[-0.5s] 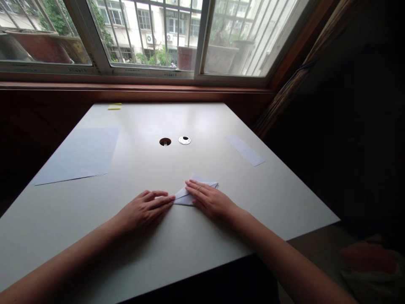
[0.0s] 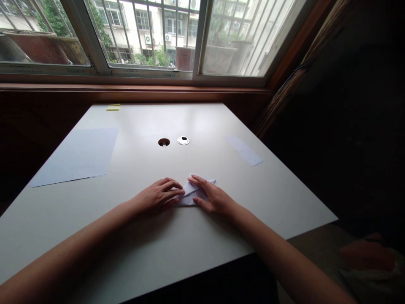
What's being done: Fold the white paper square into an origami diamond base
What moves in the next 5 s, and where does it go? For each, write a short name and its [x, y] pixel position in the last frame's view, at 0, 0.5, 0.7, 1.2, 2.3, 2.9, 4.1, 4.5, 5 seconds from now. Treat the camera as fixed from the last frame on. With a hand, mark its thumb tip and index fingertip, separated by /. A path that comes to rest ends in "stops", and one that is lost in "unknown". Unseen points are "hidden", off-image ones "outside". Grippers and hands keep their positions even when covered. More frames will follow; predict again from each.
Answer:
folded white origami paper: [191, 193] [195, 185] [193, 186] [191, 189] [189, 190] [190, 191] [189, 190] [190, 190] [186, 184]
left hand: [177, 201]/[187, 194] [183, 199]/[194, 194] [179, 194]/[188, 191] [181, 186]/[187, 176] [184, 185]/[185, 180] [185, 185]/[188, 179] [182, 199]/[193, 188] [183, 204]/[195, 192] [181, 195]/[190, 183]
right hand: [196, 200]/[193, 176] [198, 191]/[200, 185] [200, 190]/[195, 183] [196, 196]/[192, 188] [197, 197]/[189, 186] [197, 200]/[186, 194] [196, 197]/[190, 184] [198, 197]/[192, 181] [200, 195]/[190, 185]

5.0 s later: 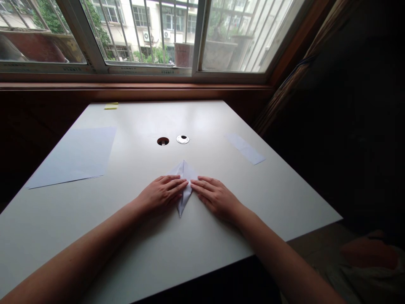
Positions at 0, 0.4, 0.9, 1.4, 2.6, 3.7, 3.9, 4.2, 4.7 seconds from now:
folded white origami paper: [185, 185] [186, 184] [183, 182] [180, 186] [187, 191] stops
left hand: [180, 196]/[190, 184] [180, 194]/[188, 182] [178, 192]/[186, 178] [181, 192]/[181, 179] [183, 200]/[193, 191] [180, 198]/[189, 191] [181, 197]/[187, 193] stops
right hand: [200, 196]/[190, 186] [200, 198]/[189, 189] [193, 209]/[182, 197] [193, 204]/[185, 195] [202, 192]/[193, 184] [198, 194]/[192, 189] [198, 196]/[192, 190] [199, 196]/[190, 191] [199, 197]/[190, 194]

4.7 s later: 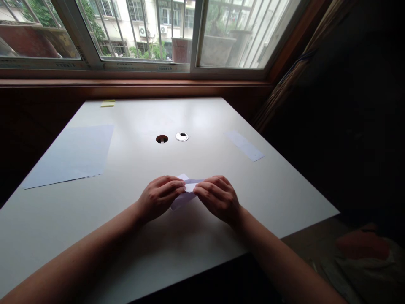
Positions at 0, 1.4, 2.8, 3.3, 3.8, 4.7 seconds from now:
folded white origami paper: [187, 189] [191, 183] [192, 187] [186, 194] [186, 198] [183, 193]
left hand: [181, 193]/[187, 191] [180, 196]/[193, 186] [182, 202]/[195, 196] [183, 183]/[186, 177] [185, 181]/[185, 185] [178, 181]/[180, 177]
right hand: [200, 194]/[191, 191] [200, 196]/[192, 193] [200, 181]/[199, 180] [191, 186]/[194, 186] [191, 185]/[192, 188] [190, 189]/[192, 182]

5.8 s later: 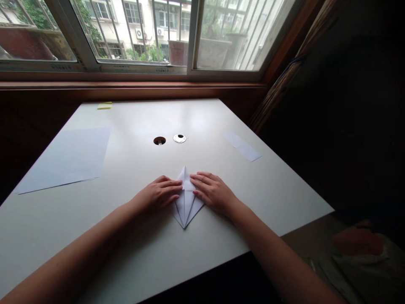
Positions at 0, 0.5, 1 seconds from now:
left hand: [177, 197]/[184, 189] [178, 206]/[190, 191] [176, 199]/[189, 193]

